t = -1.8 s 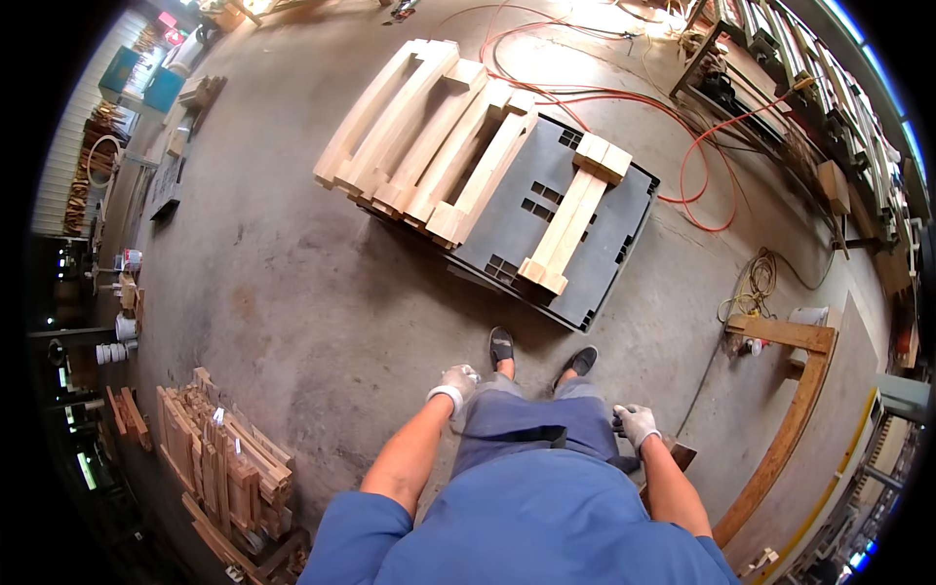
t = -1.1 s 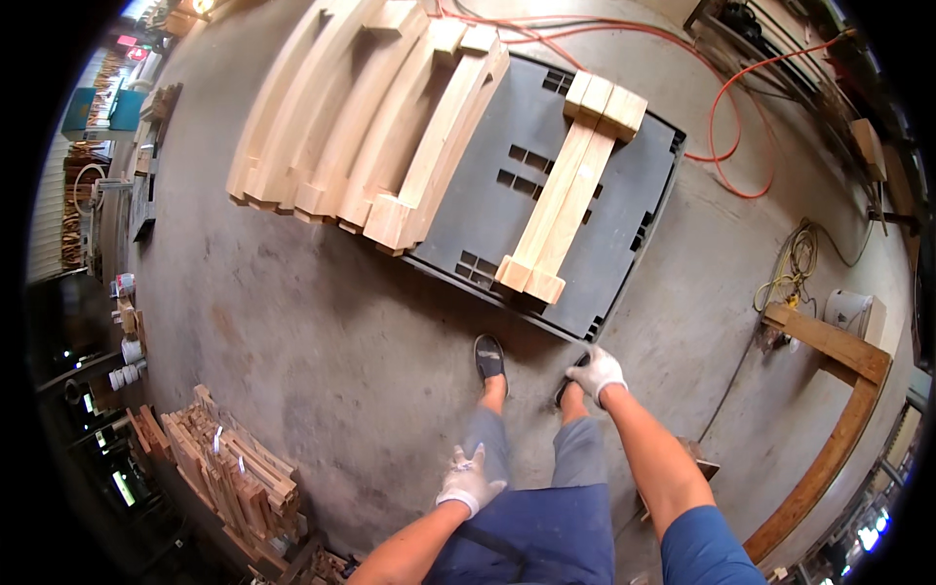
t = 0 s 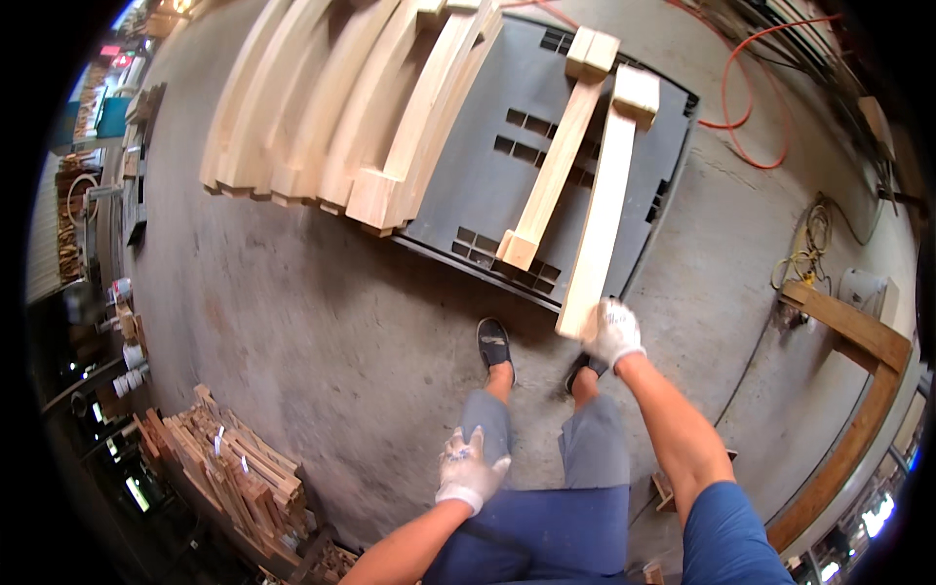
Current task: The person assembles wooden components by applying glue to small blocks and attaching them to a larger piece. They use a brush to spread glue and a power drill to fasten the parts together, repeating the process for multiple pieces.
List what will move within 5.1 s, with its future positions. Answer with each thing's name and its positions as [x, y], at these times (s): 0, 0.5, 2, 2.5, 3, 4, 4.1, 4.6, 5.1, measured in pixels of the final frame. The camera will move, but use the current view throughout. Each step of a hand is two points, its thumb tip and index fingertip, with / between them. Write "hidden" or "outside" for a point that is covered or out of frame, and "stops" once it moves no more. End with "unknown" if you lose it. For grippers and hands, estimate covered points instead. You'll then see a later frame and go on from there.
wooden leg with block ends: [607, 197] [597, 426] [668, 482] [656, 543] [653, 557] [674, 562] [675, 567] [725, 568] [722, 544]
left hand: [506, 460]/[475, 429] [573, 420]/[580, 432] [731, 496]/[741, 464] outside/[707, 575] [699, 581]/[697, 570] [722, 548]/[707, 544] [720, 548]/[701, 549] [716, 569]/[706, 577] [623, 474]/[618, 477]
right hand: [590, 329]/[600, 313] [572, 549]/[592, 504] outside outside outside outside outside outside [729, 583]/[759, 577]

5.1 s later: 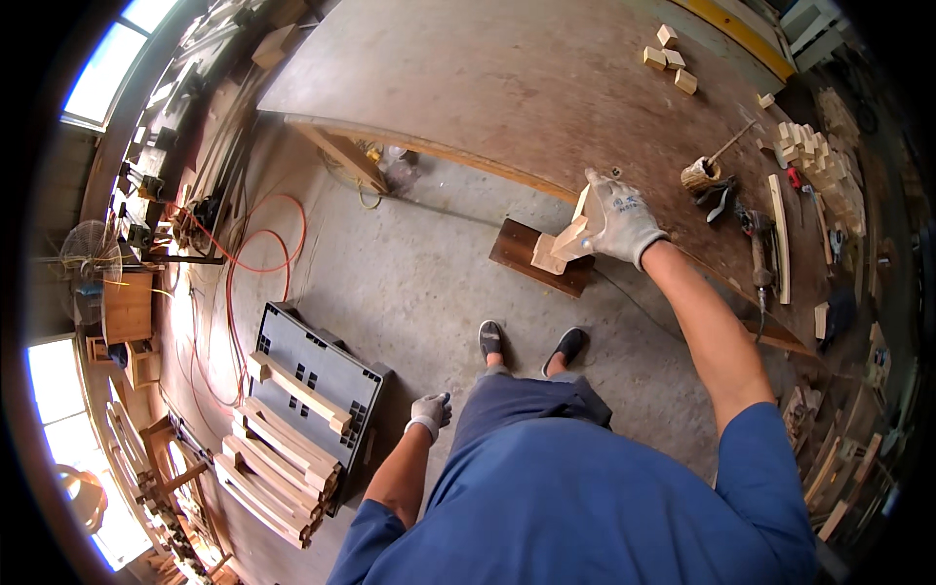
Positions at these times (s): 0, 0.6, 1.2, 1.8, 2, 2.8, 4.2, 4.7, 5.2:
wooden leg with block ends: [570, 240] [574, 231] [575, 237] [587, 218] [583, 220] [564, 235] [585, 226] stops
long thin wooden strip: [781, 238] [781, 238] [781, 238] [781, 238] [781, 238] [769, 246] [681, 217] [675, 212] [669, 212]
left hand: [443, 391]/[447, 394] [502, 317]/[503, 319] [609, 230]/[563, 171] [616, 232]/[590, 176] [611, 235]/[588, 178] [552, 194]/[537, 193] [557, 202]/[556, 202] [567, 197]/[559, 201] [568, 199]/[561, 203]
right hand: [588, 238]/[592, 171] [630, 381]/[634, 387] [649, 372]/[648, 373] [652, 366]/[649, 372] [669, 329]/[667, 334] [764, 230]/[768, 229] [626, 196]/[609, 186] [624, 199]/[612, 187] [619, 199]/[606, 181]

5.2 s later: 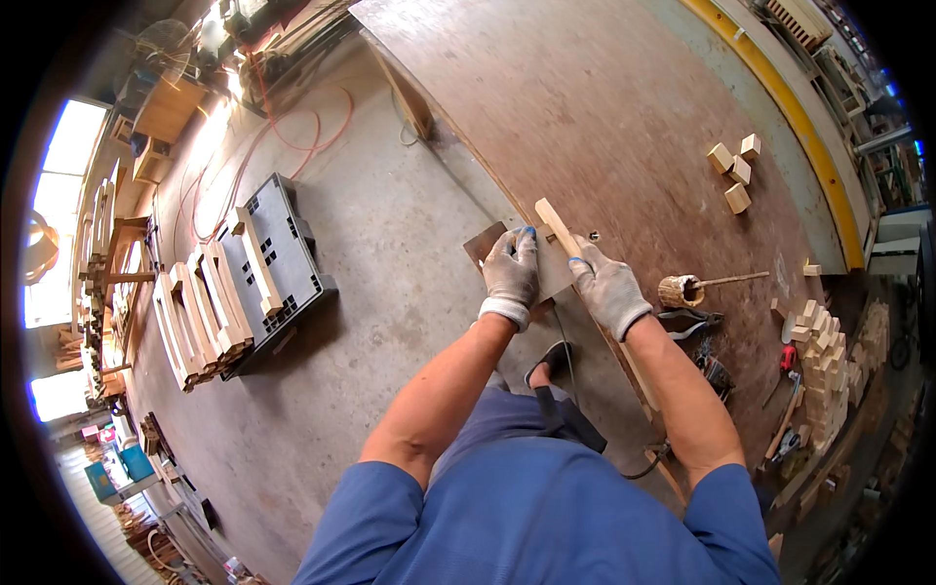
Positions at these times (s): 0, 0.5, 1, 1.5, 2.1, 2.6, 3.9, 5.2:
long thin wooden strip: [605, 303] [647, 380] [611, 305] [621, 329] [617, 381] [597, 348] [589, 329] [591, 329]
left hand: [528, 233]/[525, 233] [519, 230]/[518, 233] [526, 230]/[522, 229] [523, 233]/[520, 231] [515, 230]/[521, 233] [499, 263]/[501, 251] [518, 246]/[513, 244] [514, 247]/[510, 245]
right hand: [574, 261]/[578, 238] [633, 342]/[633, 321] [579, 261]/[580, 242] [592, 293]/[594, 270] [602, 333]/[596, 316] [585, 289]/[580, 274] [570, 275]/[582, 258] [568, 273]/[581, 256]

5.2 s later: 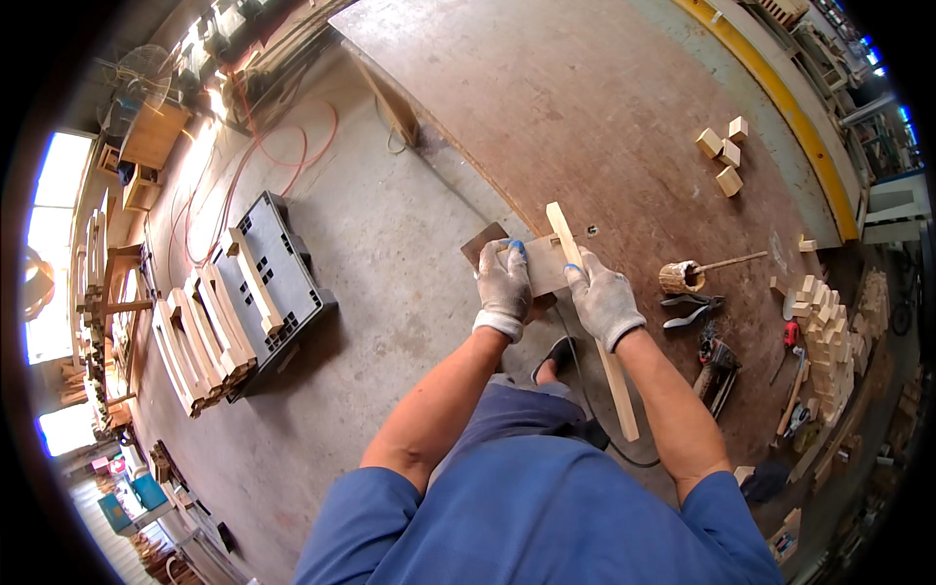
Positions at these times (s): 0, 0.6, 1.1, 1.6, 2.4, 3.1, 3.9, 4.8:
long thin wooden strip: [598, 322] [655, 399] [719, 448] [739, 393] [752, 404] stops
left hand: [515, 247]/[510, 246] [515, 239]/[508, 243] [547, 250]/[537, 243] [542, 252]/[527, 228] [553, 308]/[503, 241] [552, 297]/[514, 228] [549, 299]/[504, 236] [538, 322]/[507, 268]
right hand: [570, 269]/[581, 251] [652, 358]/[656, 343] [723, 423]/[732, 416] [742, 399]/[754, 386] [620, 381]/[645, 348] [620, 381]/[648, 346] [660, 343]/[668, 336] [708, 197]/[720, 184]

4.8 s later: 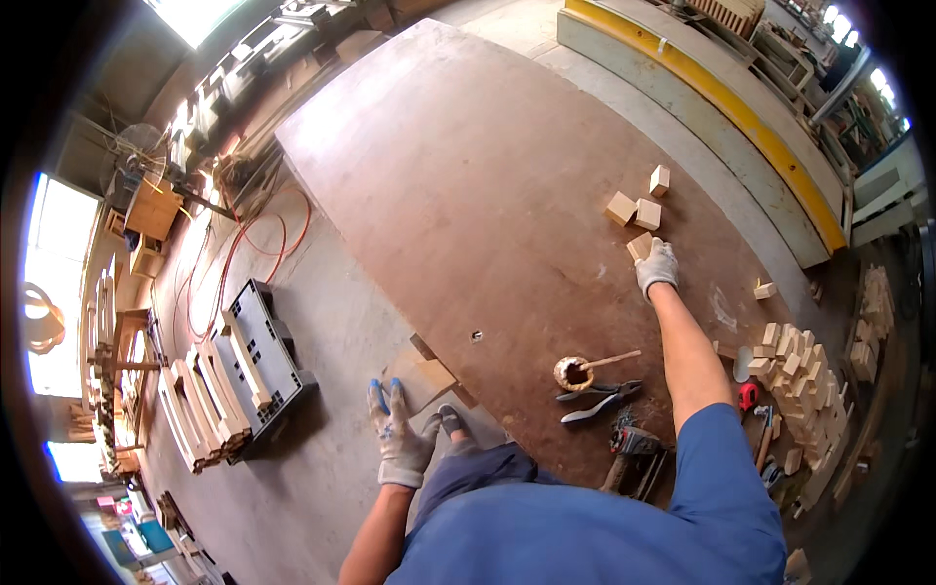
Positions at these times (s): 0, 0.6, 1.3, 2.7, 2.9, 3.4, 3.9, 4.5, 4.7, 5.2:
small wooden block: [642, 247] [664, 349] [474, 447] [523, 397] [524, 394] [531, 387] [540, 383] [547, 393] stops
wooden glue brush stick: [610, 360] [610, 360] [610, 360] [624, 377] [636, 377] [637, 380] [651, 386] [616, 406] [619, 403] [605, 438]
left hand: [435, 423]/[393, 382] [437, 416]/[402, 375] [496, 433]/[507, 409] [499, 376]/[528, 378] [501, 374]/[530, 375] [509, 366]/[539, 368] [519, 361]/[547, 362] [526, 366]/[560, 369] [525, 367]/[558, 369] [522, 363]/[553, 364]
right hand: [637, 261]/[651, 243] [691, 347]/[668, 339] [502, 452]/[511, 426] [619, 361]/[614, 362] [645, 360]/[636, 363] [652, 363]/[641, 367] [682, 371]/[663, 373] [643, 388]/[629, 386] [643, 387]/[630, 383] [618, 426]/[606, 422]

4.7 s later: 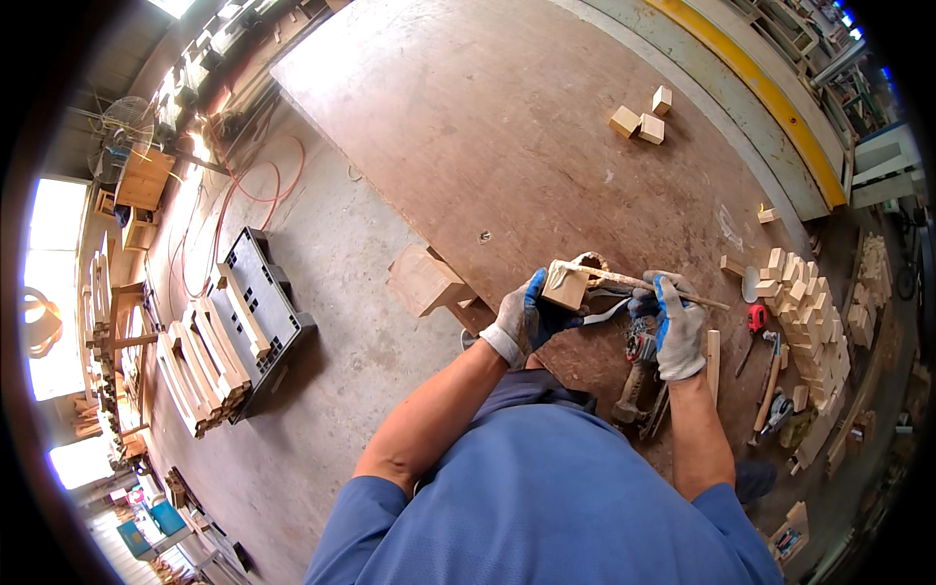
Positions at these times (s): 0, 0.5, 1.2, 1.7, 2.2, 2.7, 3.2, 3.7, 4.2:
small wooden block: [565, 285] [560, 279] [556, 281] [552, 280] [548, 272] [551, 269] [546, 268] [543, 268] [540, 273]
wooden glue brush stick: [643, 285] [635, 313] [643, 307] [647, 306] [624, 334] [623, 334] [621, 344] [616, 345] [625, 280]
left hand: [538, 267]/[571, 272] [535, 262]/[566, 266] [529, 264]/[560, 267] [525, 266]/[555, 267] [522, 260]/[554, 259] [525, 255]/[557, 255] [520, 254]/[552, 253] [518, 255]/[548, 255] [513, 262]/[547, 264]
right hand: [663, 278]/[649, 278] [641, 314]/[629, 311] [650, 308]/[635, 305] [653, 310]/[644, 302] [630, 343]/[621, 334] [625, 343]/[615, 334] [626, 349]/[613, 342] [624, 350]/[613, 345] [614, 280]/[611, 273]

